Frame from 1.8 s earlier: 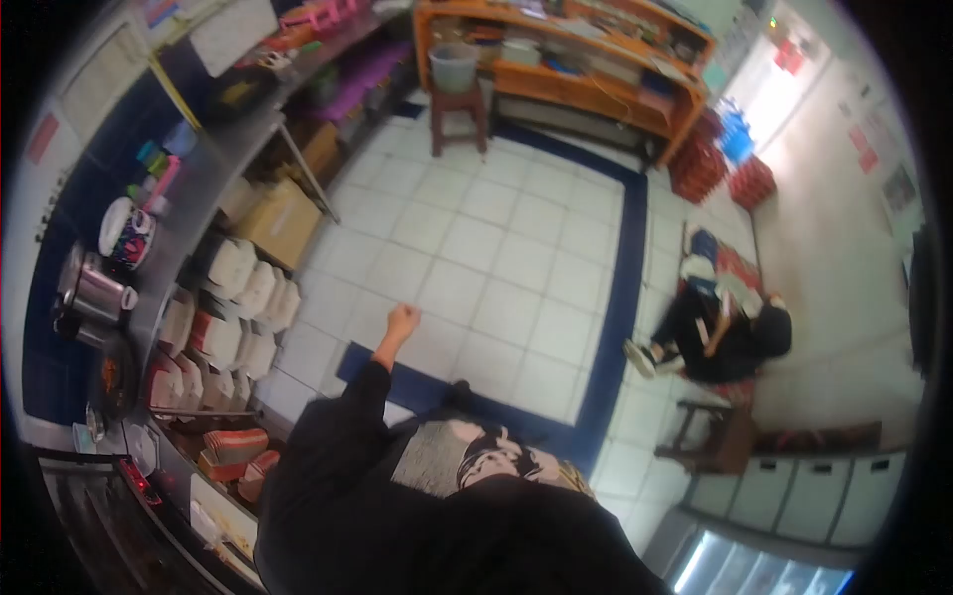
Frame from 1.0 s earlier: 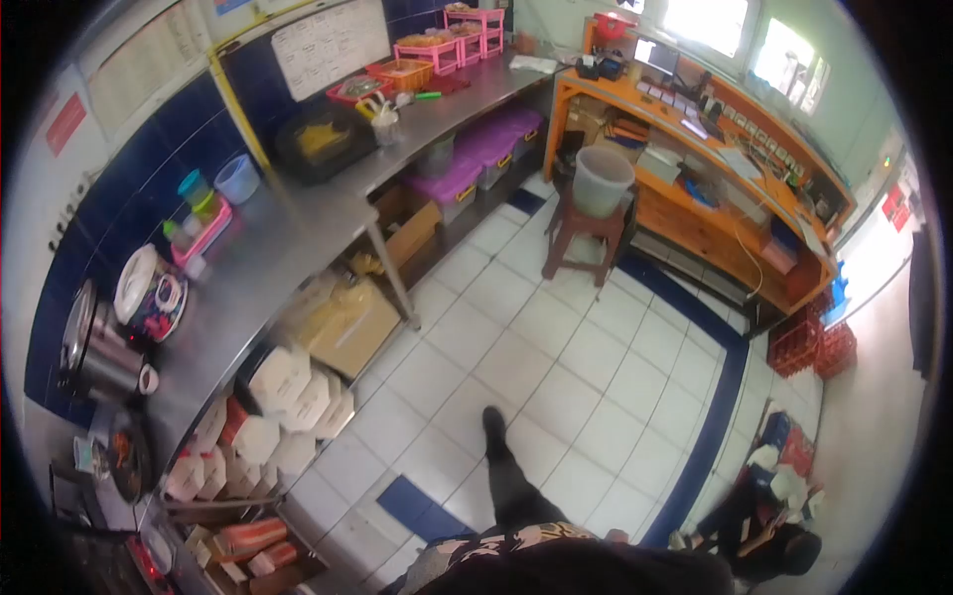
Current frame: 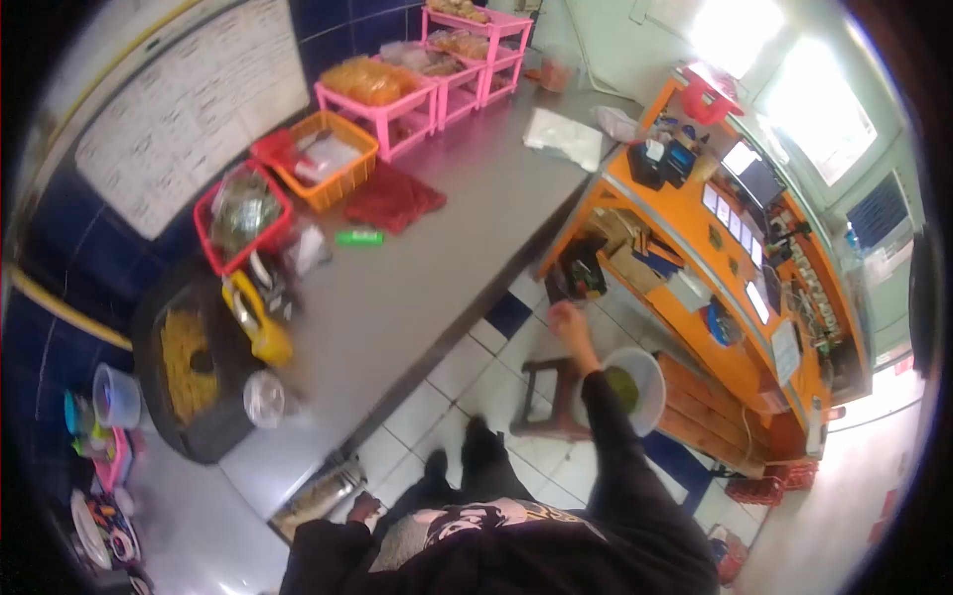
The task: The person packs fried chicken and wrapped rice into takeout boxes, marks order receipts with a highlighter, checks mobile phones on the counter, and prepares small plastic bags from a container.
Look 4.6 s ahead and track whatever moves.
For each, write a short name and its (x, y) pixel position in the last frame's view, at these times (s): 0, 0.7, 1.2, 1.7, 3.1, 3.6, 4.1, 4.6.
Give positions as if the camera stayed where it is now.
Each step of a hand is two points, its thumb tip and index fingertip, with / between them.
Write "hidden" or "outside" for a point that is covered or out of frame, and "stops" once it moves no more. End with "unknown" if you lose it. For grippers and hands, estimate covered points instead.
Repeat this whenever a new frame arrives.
clear plastic bag: (563, 137) (558, 130) (556, 122) (301, 529) hidden hidden hidden hidden
left hand: (384, 506)/(382, 504) (453, 426)/(446, 421) (465, 444)/(454, 444) (400, 539)/(330, 553) unknown
right hand: (556, 323)/(551, 313) (561, 144)/(566, 145) (580, 127)/(585, 124) (374, 571)/(367, 567) unknown

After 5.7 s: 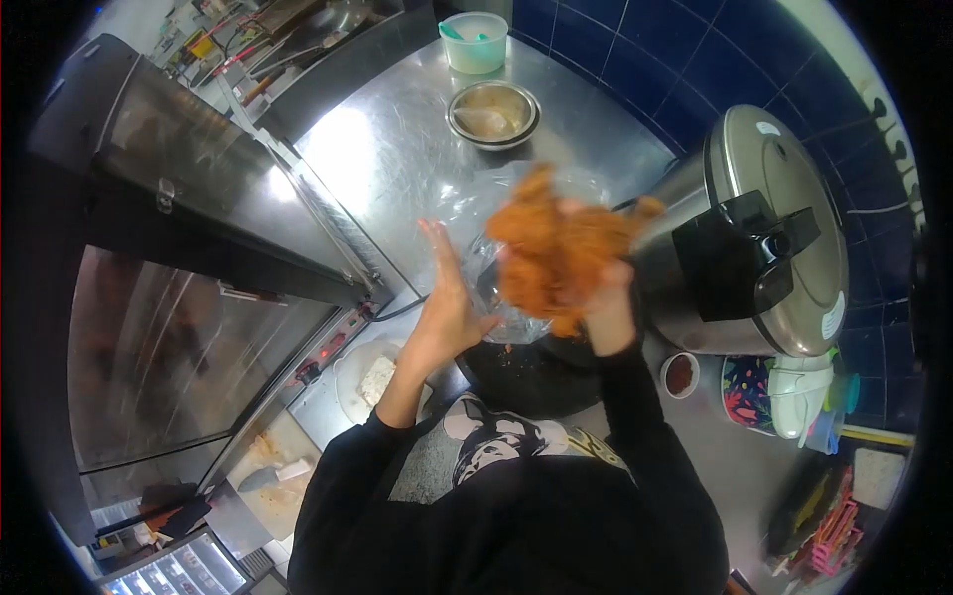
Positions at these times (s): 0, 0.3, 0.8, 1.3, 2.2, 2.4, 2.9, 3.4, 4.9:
clear plastic bag: (499, 245) (486, 239) (412, 162) (415, 202) (408, 258) stops
large fried chicken piece: (563, 250) (474, 251) (434, 194) hidden hidden hidden hidden hidden hidden
clear disposable glove: (265, 456) (265, 456) (265, 456) (265, 456) (265, 456) (265, 456) (262, 455) (230, 504) (206, 548)
left hand: (498, 314)/(435, 222) (470, 308)/(386, 240) (396, 247)/(230, 181) (393, 299)/(367, 267) (383, 582)/(371, 576) (381, 585)/(373, 576) (278, 536)/(276, 518) (231, 530)/(233, 508) (188, 554)/(177, 539)
right hand: (602, 275)/(553, 203) (465, 266)/(478, 228) (468, 160)/(462, 122) (411, 176)/(400, 171) (406, 456)/(393, 441) (401, 465)/(391, 447) (265, 486)/(266, 481) (249, 553)/(247, 551) (229, 577)/(225, 580)

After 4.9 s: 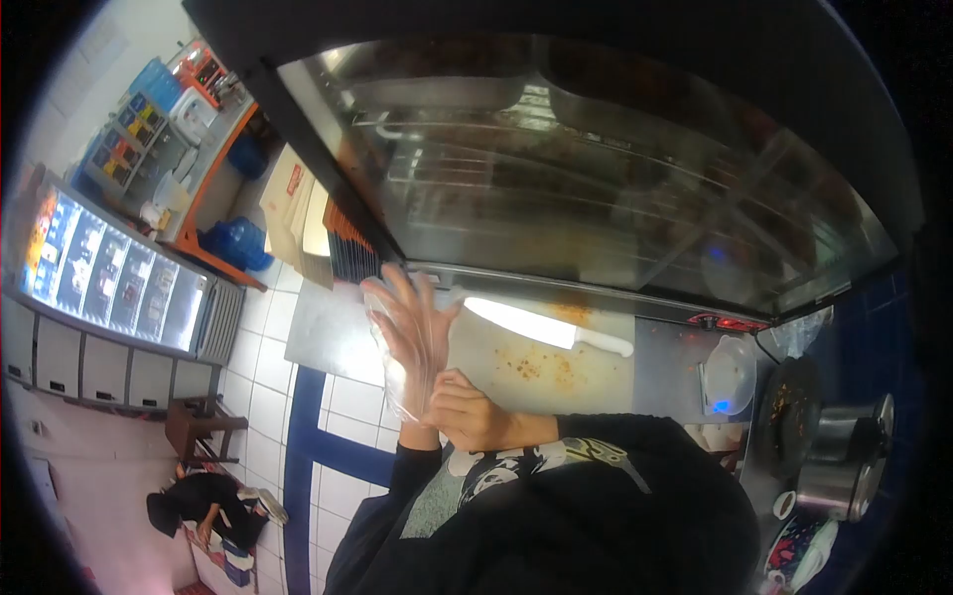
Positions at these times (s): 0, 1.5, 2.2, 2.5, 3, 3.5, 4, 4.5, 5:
clear disposable glove: (412, 339) (586, 93) (546, 75) (531, 72) (490, 58) (422, 197) (737, 408) (763, 392) (541, 102)
handful of fried chicken bits: hidden hidden hidden hidden hidden (434, 166) (738, 386) (724, 377) (724, 377)
left hand: (370, 316)/(375, 278) (612, 70)/(621, 44) (590, 43)/(590, 24) (573, 22)/(566, 6) outside (462, 118)/(458, 108) (753, 404)/(759, 399) (771, 411)/(775, 387) (625, 73)/(615, 42)
right hand: (439, 418)/(434, 420) (638, 462)/(666, 447) (639, 436)/(666, 416) (643, 436)/(669, 415) (633, 431)/(659, 410) (628, 452)/(641, 436) (595, 508)/(599, 503) (608, 521)/(610, 518) (622, 505)/(624, 503)

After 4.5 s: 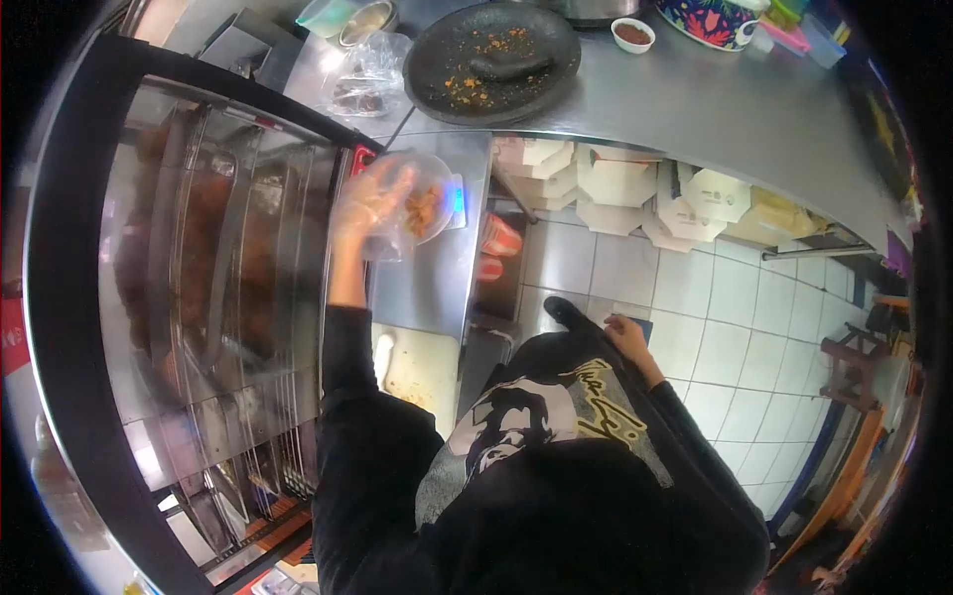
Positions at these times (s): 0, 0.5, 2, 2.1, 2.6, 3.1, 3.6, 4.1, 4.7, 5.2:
clear disposable glove: (375, 211) (196, 513) (368, 290) (403, 239) (452, 368) (421, 398) (394, 429) (380, 430) stops
white-handled knife: (383, 364) (383, 364) (383, 364) (383, 364) (383, 364) (383, 364) (381, 420) stops
sliding glass warmer door: (223, 238) (223, 238) (223, 238) (223, 238) (223, 238) (223, 238) (223, 238) (245, 325) (232, 476) (245, 488)
left hand: (411, 173)/(393, 157) (168, 505)/(158, 501) (378, 252)/(366, 248) (406, 207)/(395, 202) (423, 329)/(459, 313) (416, 478)/(414, 445) (392, 465)/(388, 442) (334, 517)/(331, 505) (230, 517)/(224, 544) (273, 536)/(263, 555)
right hand: (608, 329)/(609, 321) (590, 312)/(590, 305) (600, 307)/(599, 300) (605, 308)/(604, 301) (467, 313)/(462, 311) (366, 363)/(357, 360) (375, 404)/(362, 400) (227, 429)/(194, 430) (110, 386)/(104, 393) unknown

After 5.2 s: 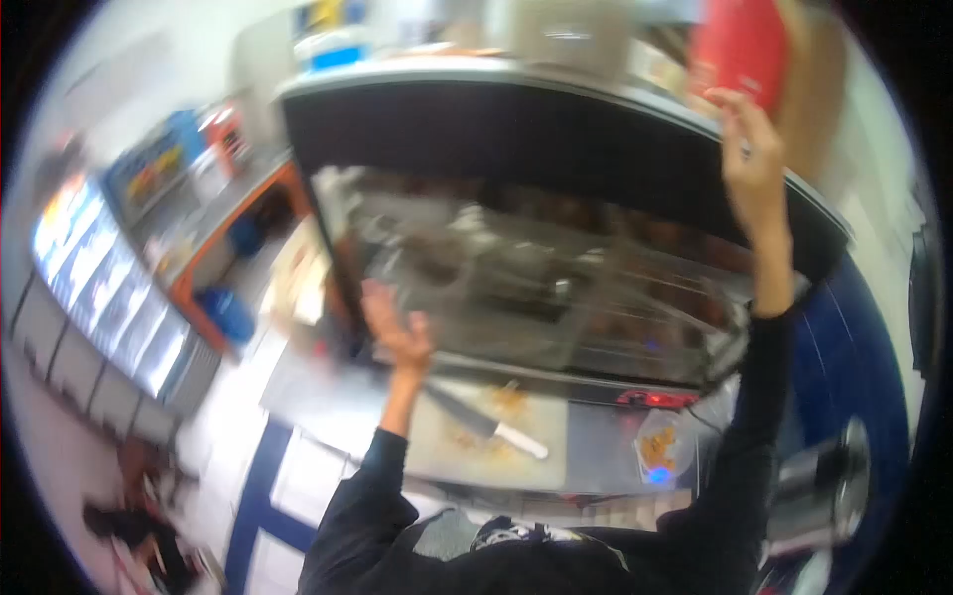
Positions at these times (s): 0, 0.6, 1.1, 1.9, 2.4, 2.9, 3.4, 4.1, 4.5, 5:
sliding glass warmer door: (454, 275) (441, 334) (441, 334) hidden hidden hidden hidden hidden hidden hidden
yellow and orange takeout box: hidden hidden hidden (566, 471) (566, 471) (566, 471) (551, 499) (553, 505) (559, 498) (563, 497)
left hand: (420, 315)/(389, 290) (587, 569)/(579, 559) outside outside outside outside outside outside outside outside
right hand: (732, 123)/(723, 107) (345, 380)/(320, 373) (389, 485)/(378, 479) outside outside (567, 488)/(567, 484) (568, 485)/(571, 479) (561, 496)/(556, 499) (566, 499)/(564, 489) (571, 493)/(569, 489)

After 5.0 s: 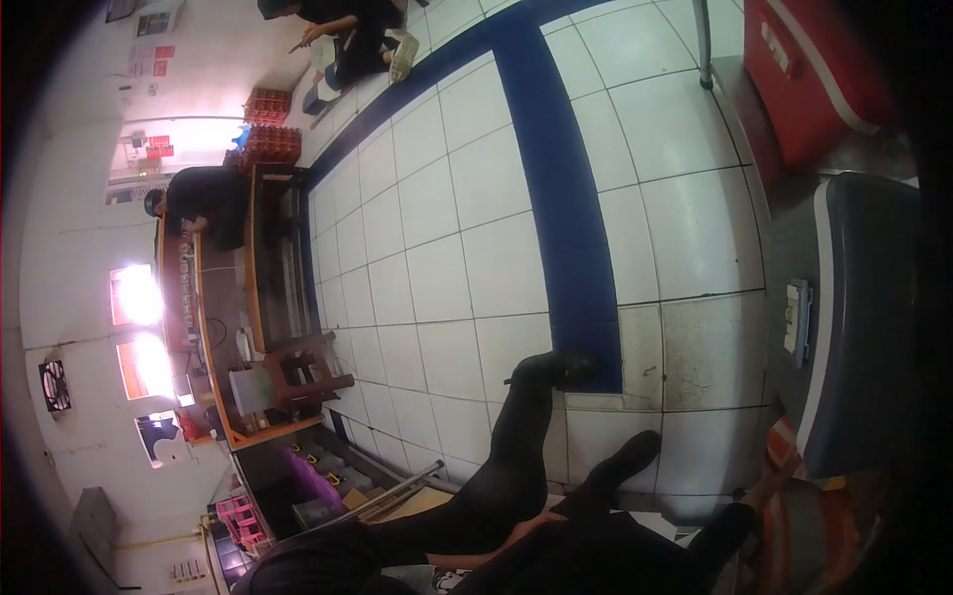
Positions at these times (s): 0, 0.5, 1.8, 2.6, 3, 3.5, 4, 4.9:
yellow and orange takeout box: (783, 443) (784, 454) (585, 558) (27, 271) (69, 152) (164, 32) outside outside
left hand: (550, 526)/(560, 526) (547, 527)/(560, 523) (496, 534)/(508, 501) (32, 317)/(58, 258) (62, 181)/(105, 159) (153, 41)/(179, 33) (201, 4)/(221, 1) outside
right hand: (788, 457)/(792, 449) (778, 459)/(787, 453) (578, 572)/(583, 542) unknown

